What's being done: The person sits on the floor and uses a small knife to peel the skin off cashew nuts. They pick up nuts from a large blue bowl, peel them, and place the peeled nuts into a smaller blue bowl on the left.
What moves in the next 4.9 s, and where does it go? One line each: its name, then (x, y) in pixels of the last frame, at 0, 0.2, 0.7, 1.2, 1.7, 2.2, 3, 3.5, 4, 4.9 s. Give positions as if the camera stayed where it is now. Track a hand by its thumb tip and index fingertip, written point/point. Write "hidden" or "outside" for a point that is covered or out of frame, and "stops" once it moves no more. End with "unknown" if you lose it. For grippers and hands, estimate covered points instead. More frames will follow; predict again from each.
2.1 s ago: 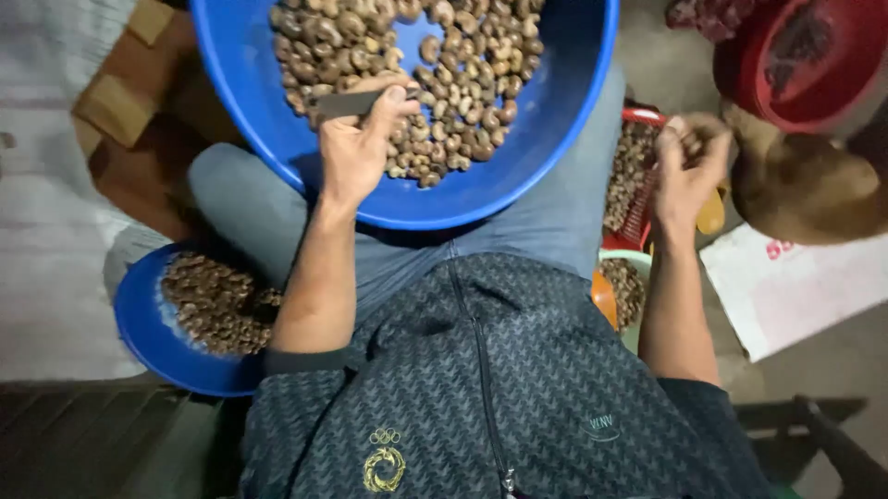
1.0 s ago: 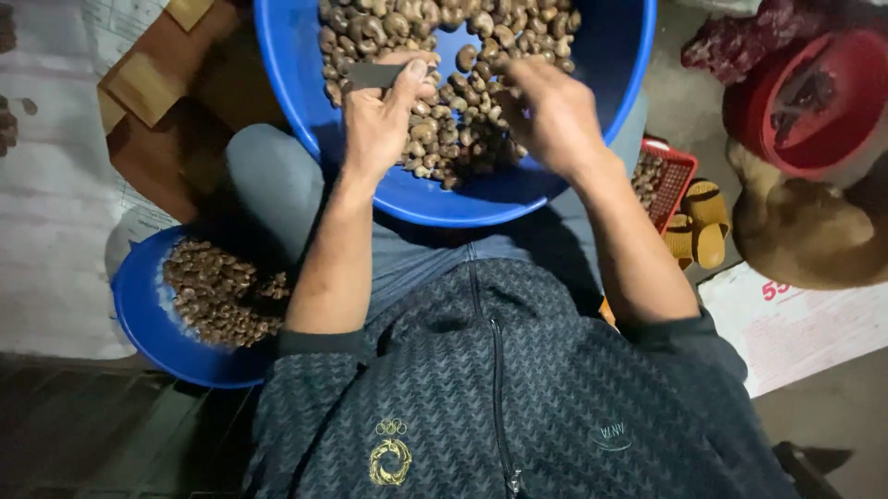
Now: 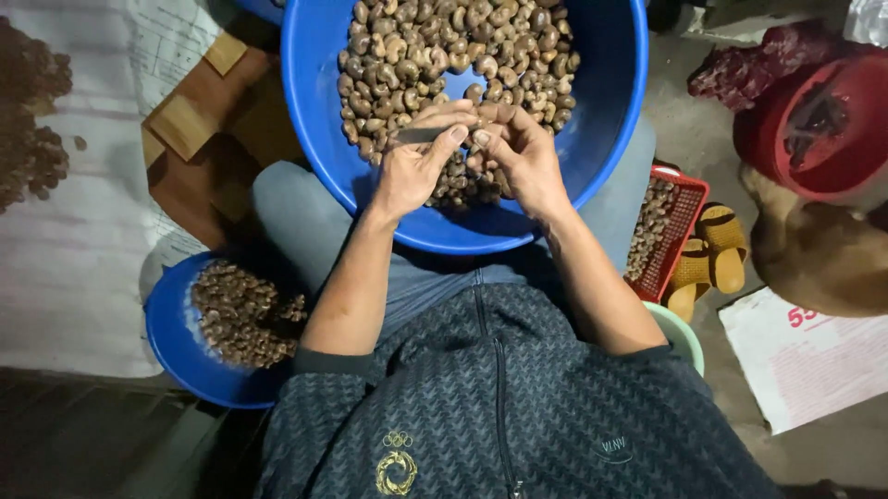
right hand: (480, 132)/(480, 109) (476, 138)/(480, 120) (475, 145)/(482, 127) (473, 148)/(481, 129) (482, 141)/(485, 118) (495, 127)/(484, 117) (486, 136)/(481, 122) (478, 144)/(477, 121) (484, 141)/(481, 118) (498, 137)/(494, 124)

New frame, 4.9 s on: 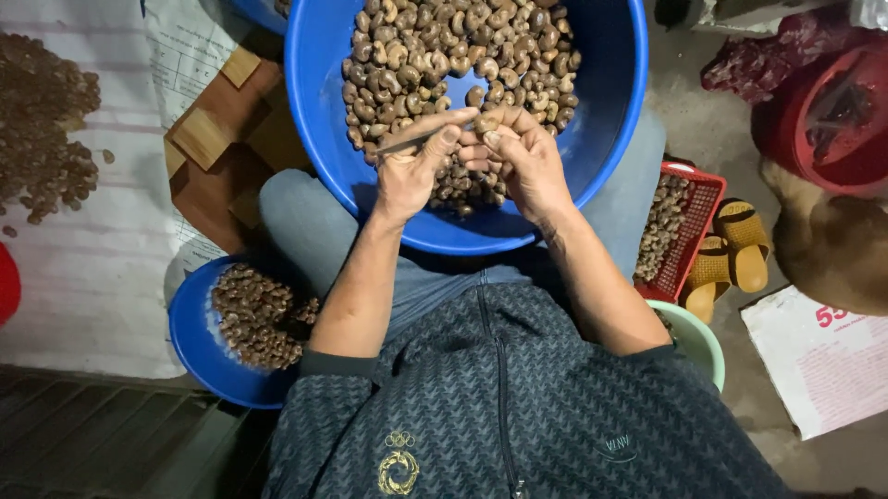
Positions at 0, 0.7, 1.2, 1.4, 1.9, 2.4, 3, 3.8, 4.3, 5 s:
small flat metal knife: (416, 140) (401, 122) (383, 111) (365, 108) (367, 110) (408, 131) (410, 136) (411, 143) stops
cashew nut: hidden hidden hidden hidden hidden (469, 111) (478, 122) (476, 123) (472, 128) (470, 131)
left hand: (457, 133)/(471, 118) (434, 114)/(441, 97) (404, 100)/(420, 84) (395, 98)/(401, 76) (392, 101)/(401, 80) (441, 126)/(453, 110) (440, 132)/(458, 120) (449, 134)/(463, 121) (447, 135)/(462, 122) (456, 137)/(468, 127)
right hand: (495, 133)/(491, 121) (673, 268)/(679, 271) (683, 216)/(701, 200) (585, 129)/(582, 98) (443, 127)/(432, 99) (473, 124)/(473, 98) (468, 134)/(477, 102) (476, 134)/(482, 111) (462, 143)/(475, 115) (463, 144)/(474, 118)

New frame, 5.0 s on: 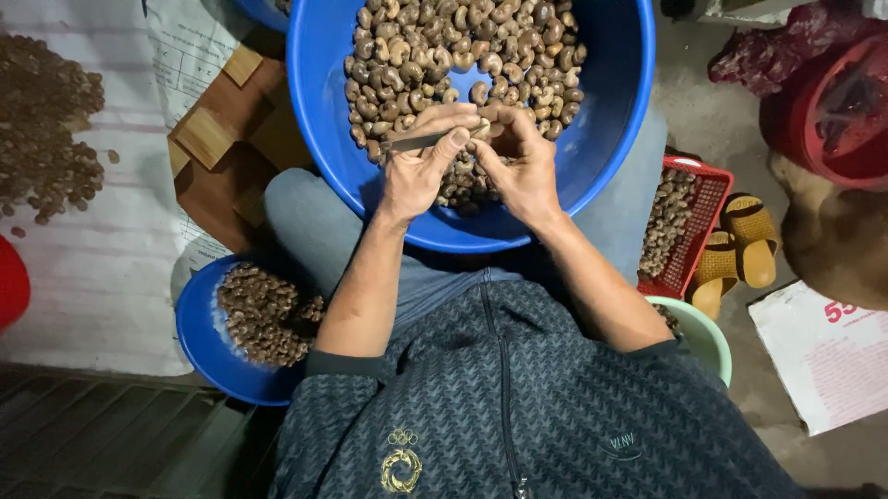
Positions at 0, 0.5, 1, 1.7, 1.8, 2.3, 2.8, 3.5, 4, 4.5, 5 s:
small flat metal knife: (426, 140) (423, 134) (427, 145) (425, 143) (424, 147) (419, 144) (407, 129) (400, 120) (378, 123) (393, 120) (432, 142)
cashew nut: hidden hidden hidden hidden hidden hidden hidden hidden hidden (461, 139) (489, 137)
left hand: (467, 134)/(478, 123) (454, 130)/(469, 115) (469, 142)/(477, 121) (462, 141)/(468, 121) (467, 145)/(475, 121) (458, 132)/(471, 114) (442, 119)/(445, 99) (424, 110)/(431, 90) (410, 112)/(417, 91) (426, 113)/(434, 93) (462, 139)/(480, 128)
right hand: (473, 141)/(484, 114) (482, 134)/(488, 99) (478, 139)/(483, 93) (488, 138)/(480, 99) (489, 138)/(481, 98) (490, 138)/(480, 102) (698, 197)/(695, 195) (673, 198)/(686, 178) (446, 166)/(435, 153) (472, 146)/(459, 132) (485, 151)/(489, 111)

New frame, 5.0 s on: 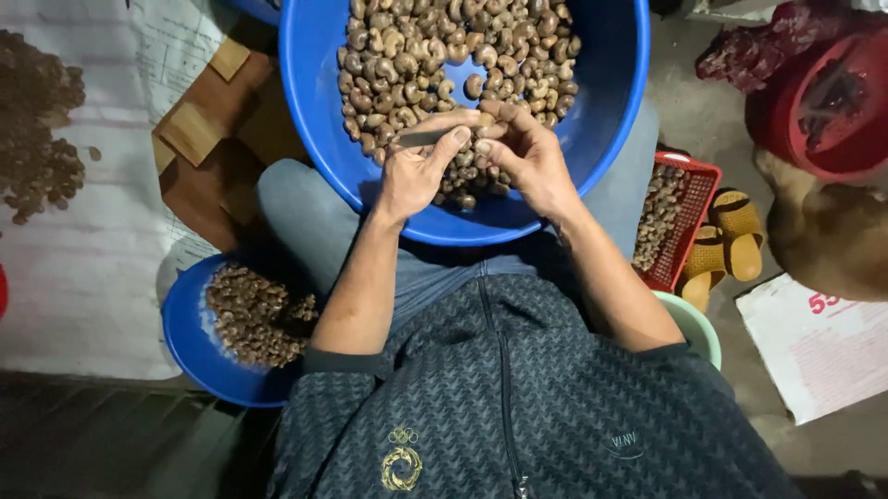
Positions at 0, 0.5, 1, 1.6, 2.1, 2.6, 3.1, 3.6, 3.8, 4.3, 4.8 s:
left hand: (461, 132)/(478, 120) (480, 144)/(490, 135) (476, 141)/(483, 132) (476, 142)/(484, 133) (476, 140)/(486, 128) (467, 139)/(483, 126) (469, 149)/(478, 133) (469, 137)/(480, 125) (460, 131)/(472, 120) (467, 137)/(480, 125) (471, 139)/(483, 125)
right hand: (483, 144)/(486, 104) (480, 144)/(490, 107) (479, 149)/(485, 115) (477, 152)/(481, 115) (483, 147)/(487, 111) (495, 152)/(484, 110) (474, 156)/(487, 96) (478, 151)/(481, 119) (477, 152)/(477, 130) (484, 147)/(478, 125) (487, 144)/(483, 112)

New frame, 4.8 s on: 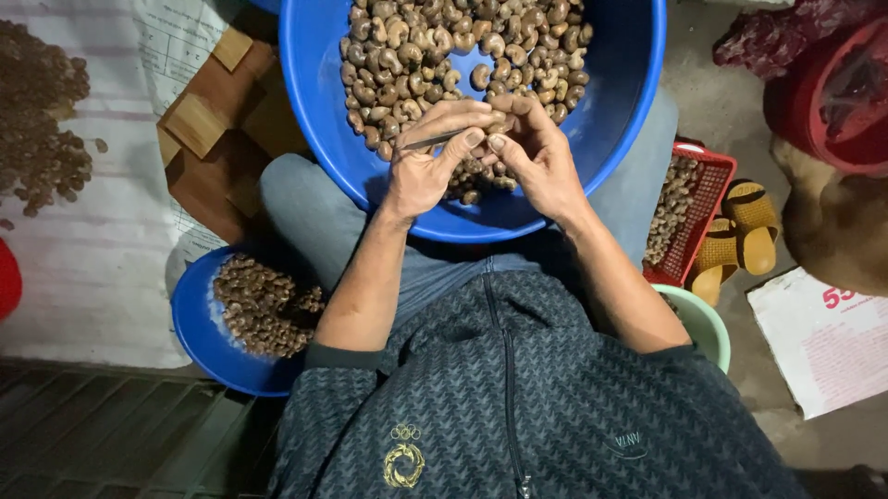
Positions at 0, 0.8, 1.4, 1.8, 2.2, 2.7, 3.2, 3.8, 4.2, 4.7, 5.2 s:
small flat metal knife: (440, 136) (433, 140) (437, 139) (432, 133) (421, 121) (363, 87) (319, 82) (336, 85) (382, 114) (410, 127) (413, 131)
cashew nut: hidden hidden hidden hidden hidden hidden hidden hidden (462, 104) (477, 103) (475, 117)
left hand: (480, 130)/(492, 116) (481, 135)/(490, 119) (480, 132)/(489, 118) (476, 124)/(484, 111) (462, 116)/(464, 98) (395, 76)/(403, 55) (347, 71)/(344, 35) (363, 75)/(372, 58) (424, 107)/(439, 90) (445, 122)/(460, 106) (451, 127)/(465, 114)
right hand: (496, 135)/(492, 102) (508, 139)/(498, 101) (501, 143)/(491, 102) (489, 147)/(498, 113) (680, 192)/(695, 179) (658, 309)/(683, 306) (527, 124)/(511, 88) (442, 148)/(445, 127) (474, 117)/(464, 102) (490, 115)/(481, 85) (468, 138)/(480, 97)

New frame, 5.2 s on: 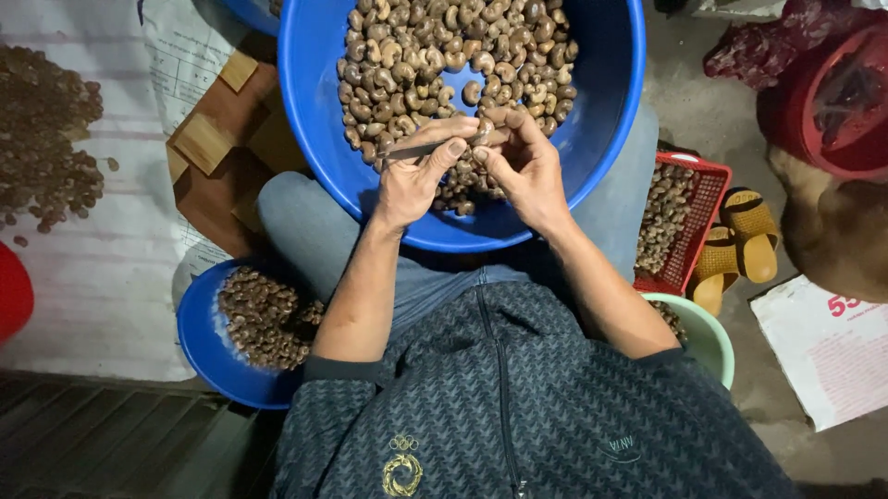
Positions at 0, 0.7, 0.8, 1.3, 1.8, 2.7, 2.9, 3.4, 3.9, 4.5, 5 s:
left hand: (461, 144)/(474, 132) (463, 146)/(476, 136) (461, 141)/(474, 132) (460, 145)/(475, 134) (463, 148)/(476, 133) (454, 142)/(468, 131) (458, 141)/(475, 129) (477, 152)/(482, 135) (468, 147)/(480, 133) (471, 149)/(482, 135) (464, 150)/(476, 132)
right hand: (478, 154)/(488, 114) (475, 159)/(483, 121) (474, 160)/(484, 122) (489, 147)/(494, 113) (491, 151)/(496, 112) (478, 158)/(488, 122) (477, 157)/(485, 123) (476, 149)/(489, 115) (490, 153)/(486, 117) (491, 153)/(487, 118) (510, 142)/(487, 114)

